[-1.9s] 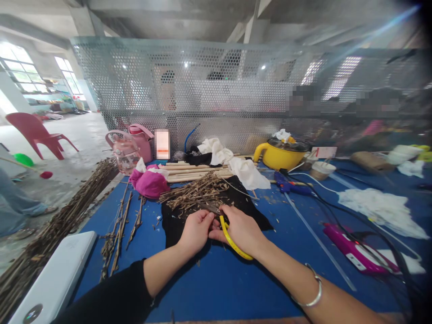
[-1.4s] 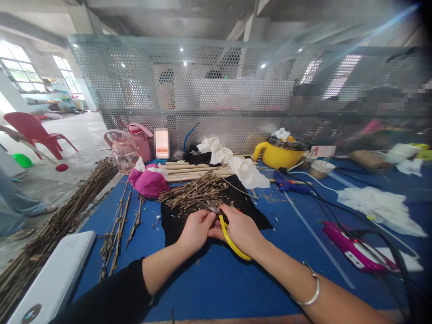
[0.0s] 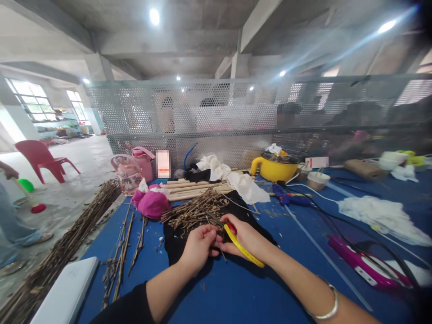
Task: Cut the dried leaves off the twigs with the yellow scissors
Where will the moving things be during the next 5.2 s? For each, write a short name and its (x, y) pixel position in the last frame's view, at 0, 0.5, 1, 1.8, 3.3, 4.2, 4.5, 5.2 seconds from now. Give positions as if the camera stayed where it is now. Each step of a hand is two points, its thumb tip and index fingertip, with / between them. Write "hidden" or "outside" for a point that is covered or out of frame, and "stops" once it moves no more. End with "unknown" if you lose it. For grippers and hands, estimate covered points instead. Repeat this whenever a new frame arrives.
yellow-handled scissors: (231, 236) (242, 219) (236, 232) (229, 240) stops
left hand: (220, 230)/(219, 231) (220, 229)/(218, 231) (220, 230)/(220, 231) (218, 227)/(219, 232) (220, 232)/(222, 242) (217, 230)/(220, 240) (219, 231)/(221, 236) (220, 231)/(223, 242)
right hand: (221, 248)/(222, 227) (227, 219)/(232, 225) (221, 229)/(227, 228) (217, 243)/(225, 232) (216, 245)/(226, 232) (217, 246)/(228, 236) stops

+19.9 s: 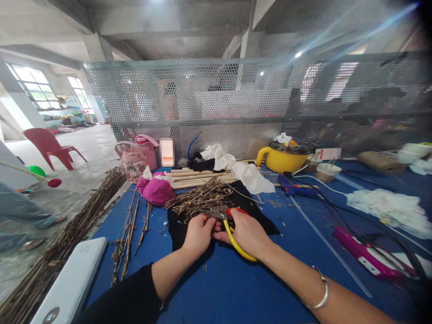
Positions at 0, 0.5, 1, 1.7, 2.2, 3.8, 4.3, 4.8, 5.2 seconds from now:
yellow-handled scissors: (228, 229) (227, 228) (228, 228) (227, 228) (228, 229) (253, 203) (248, 207) stops
left hand: (218, 217)/(220, 219) (215, 213)/(216, 220) (216, 214)/(217, 219) (216, 215)/(216, 222) (215, 214)/(215, 219) (203, 215)/(205, 211) (198, 205)/(200, 206) (195, 203)/(201, 195) (195, 200)/(198, 197)
right hand: (217, 234)/(230, 223) (217, 232)/(232, 225) (217, 231)/(230, 223) (217, 232)/(231, 225) (219, 232)/(230, 223) (237, 205)/(249, 211) (237, 206)/(244, 207) stops

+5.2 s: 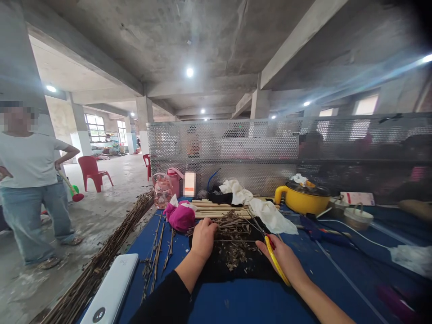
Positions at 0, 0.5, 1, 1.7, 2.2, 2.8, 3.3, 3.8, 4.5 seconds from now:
yellow-handled scissors: (269, 245) (268, 245) (268, 245) (267, 246) (268, 247) (267, 247) (256, 248) (250, 240) (266, 235)
thin dried twig: hidden hidden hidden hidden hidden hidden (219, 215) (218, 206) (225, 221)
left hand: (216, 229)/(219, 227) (212, 225)/(213, 218) (205, 232)/(209, 231) (208, 233)/(216, 229) (216, 229)/(220, 228) (215, 220)/(216, 220) (215, 219)/(214, 222) (211, 212)/(213, 214) (220, 221)/(221, 222)
right hand: (258, 241)/(264, 244) (257, 242)/(265, 247) (258, 243)/(264, 245) (257, 243)/(264, 246) (257, 242)/(265, 247) (255, 243)/(263, 246) (249, 250)/(259, 242) (242, 242)/(256, 241) (251, 230)/(262, 243)

